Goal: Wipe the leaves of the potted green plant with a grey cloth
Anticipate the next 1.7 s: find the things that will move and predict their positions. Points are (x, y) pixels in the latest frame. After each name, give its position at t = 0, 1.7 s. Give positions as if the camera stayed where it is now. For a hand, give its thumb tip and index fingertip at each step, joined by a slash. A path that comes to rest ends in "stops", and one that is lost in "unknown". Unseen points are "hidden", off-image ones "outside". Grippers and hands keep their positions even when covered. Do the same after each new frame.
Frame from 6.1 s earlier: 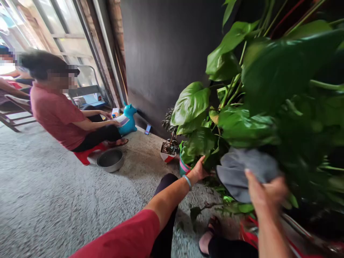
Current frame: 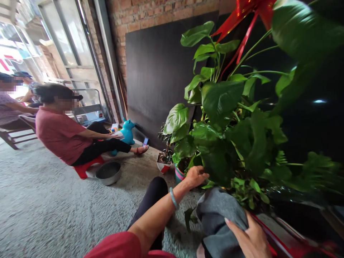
grey cloth: (220, 221) (207, 169)
right hand: (232, 217)/(235, 210) (215, 170)/(220, 162)

